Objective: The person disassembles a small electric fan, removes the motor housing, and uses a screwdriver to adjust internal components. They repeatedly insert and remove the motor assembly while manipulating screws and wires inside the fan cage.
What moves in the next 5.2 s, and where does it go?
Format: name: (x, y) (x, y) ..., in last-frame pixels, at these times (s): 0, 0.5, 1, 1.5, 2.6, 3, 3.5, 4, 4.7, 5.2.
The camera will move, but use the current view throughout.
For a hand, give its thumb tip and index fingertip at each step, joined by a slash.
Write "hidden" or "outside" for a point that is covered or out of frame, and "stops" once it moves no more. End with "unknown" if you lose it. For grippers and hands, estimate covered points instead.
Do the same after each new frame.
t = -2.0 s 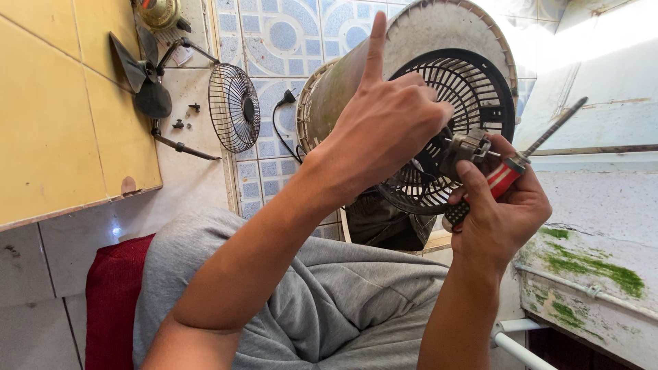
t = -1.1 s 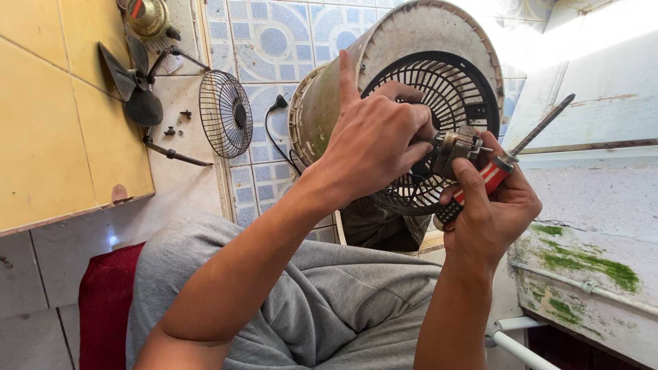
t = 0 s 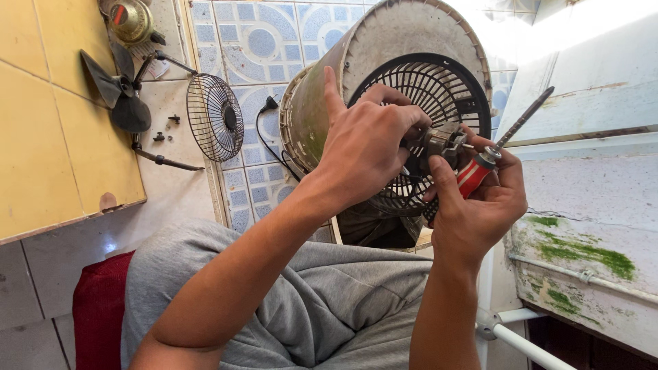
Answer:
red-handled screwdriver: (483, 163) (453, 154) (440, 151) (446, 158) (443, 159) (448, 161) (444, 162) (473, 171) (526, 153) (518, 140)
black plastic fan cage: (419, 132) (412, 132) (408, 132) (406, 140) (402, 137) (403, 137) (401, 138) (392, 140) (417, 122) (409, 110)
metal fan motor: (441, 147) (427, 145) (415, 147) (412, 151) (409, 151) (409, 153) (409, 155) (395, 153) (422, 133) (416, 124)
left hand: (398, 144)/(425, 126) (403, 133)/(401, 132) (398, 112)/(397, 102) (376, 92)/(392, 51) (381, 91)/(392, 63) (382, 89)/(392, 65) (380, 86)/(389, 62) (366, 89)/(365, 55) (362, 62)/(374, 43) (370, 66)/(382, 29)
right hand: (436, 158)/(471, 141) (415, 154)/(447, 137) (401, 160)/(430, 143) (406, 171)/(431, 146) (402, 172)/(431, 144) (407, 173)/(438, 145) (402, 175)/(433, 150) (419, 181)/(456, 159) (473, 155)/(505, 146) (461, 139)/(504, 119)

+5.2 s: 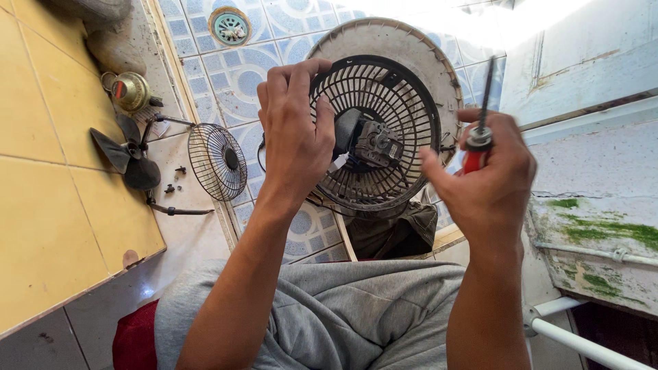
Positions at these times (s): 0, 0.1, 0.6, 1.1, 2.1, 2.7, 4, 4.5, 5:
red-handled screwdriver: (478, 145) (442, 145) (428, 145) (461, 156) (464, 167) (471, 167) (422, 141) (432, 146) (431, 144)
black plastic fan cage: (368, 134) (367, 135) (365, 138) (386, 132) (389, 128) (395, 128) (392, 129) (392, 128) (391, 138)
metal fan motor: (377, 145) (378, 146) (382, 143) (407, 145) (413, 147) (417, 145) (397, 138) stops
small metal bracket: hidden hidden hidden hidden hidden hidden (337, 102) (350, 105) (348, 120)
left hand: (324, 101)/(327, 67) (326, 99)/(330, 65) (338, 109)/(344, 88) (367, 143)/(364, 149) (373, 137)/(368, 147) (389, 96)/(373, 107) (354, 102)/(340, 92) (364, 113)/(348, 94) (363, 116)/(350, 103)
right hand: (425, 151)/(460, 127) (393, 169)/(427, 120) (386, 166)/(407, 144) (404, 166)/(441, 164) (403, 171)/(440, 170) (410, 168)/(444, 168) (388, 159)/(412, 149) (389, 164)/(412, 131) (398, 159)/(412, 131)

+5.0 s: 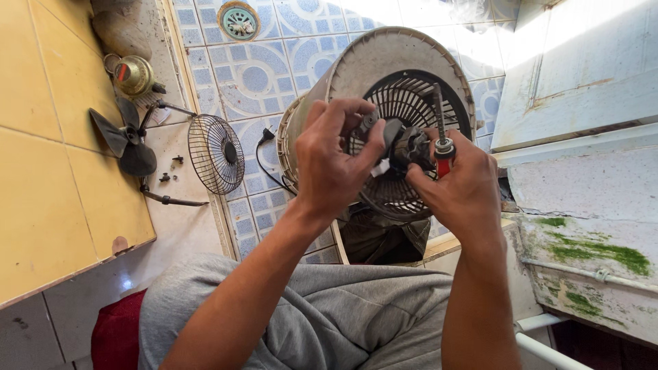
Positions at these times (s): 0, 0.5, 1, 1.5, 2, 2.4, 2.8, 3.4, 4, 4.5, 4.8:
red-handled screwdriver: (444, 153) (431, 160) (432, 163) (432, 161) (435, 158) (456, 157) (501, 158) (485, 185) (501, 143) (425, 124) (429, 130)
metal fan motor: (413, 147) (402, 147) (405, 154) (406, 153) (407, 148) (414, 154) (409, 155) (417, 151) (417, 147) (400, 140) (406, 142)
small metal bracket: (366, 124) (361, 129) (357, 127) (356, 126) (380, 124) hidden hidden hidden (357, 127) (351, 119) (352, 119)
left hand: (381, 121)/(369, 107) (376, 126)/(365, 116) (371, 124)/(357, 115) (371, 123)/(359, 115) (370, 126)/(372, 118) (386, 146)/(381, 140) (383, 137)/(371, 132) (387, 142)/(372, 142) (378, 122)/(359, 141) (371, 111)/(354, 136) (373, 110)/(353, 135)
right hand: (410, 166)/(425, 139) (404, 173)/(416, 137) (407, 177)/(414, 136) (406, 178)/(414, 138) (409, 176)/(422, 138) (421, 184)/(433, 137) (457, 164)/(471, 163) (458, 176)/(463, 158) (458, 143)/(481, 116) (413, 162)/(419, 120) (420, 165)/(418, 127)

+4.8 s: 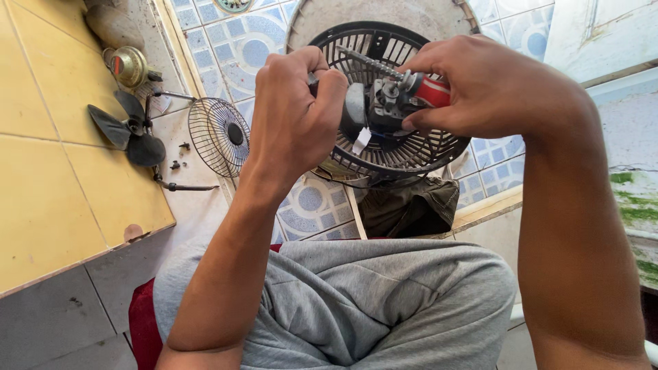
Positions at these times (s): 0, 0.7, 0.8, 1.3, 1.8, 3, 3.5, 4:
red-handled screwdriver: (416, 85) (411, 83) (409, 82) (404, 88) (405, 84) (401, 84) (407, 86) (453, 87)
metal fan motor: (391, 103) (388, 102) (386, 101) (383, 103) (385, 104) (382, 105) (384, 102) (416, 95)
small metal bracket: (313, 80) (309, 76) (309, 76) (309, 76) (311, 76) (309, 77) (322, 72) (335, 67)
left hand: (332, 67)/(319, 100) (330, 64)/(318, 95) (329, 64)/(318, 96) (331, 64)/(320, 95) (332, 66)/(320, 97) (329, 65)/(322, 93) (327, 76)/(325, 87) (360, 68)/(342, 36)
right hand: (407, 129)/(405, 84) (401, 125)/(401, 80) (402, 124)/(400, 74) (400, 129)/(394, 83) (400, 128)/(394, 85) (398, 131)/(390, 85) (396, 131)/(399, 72) (415, 125)/(423, 74)

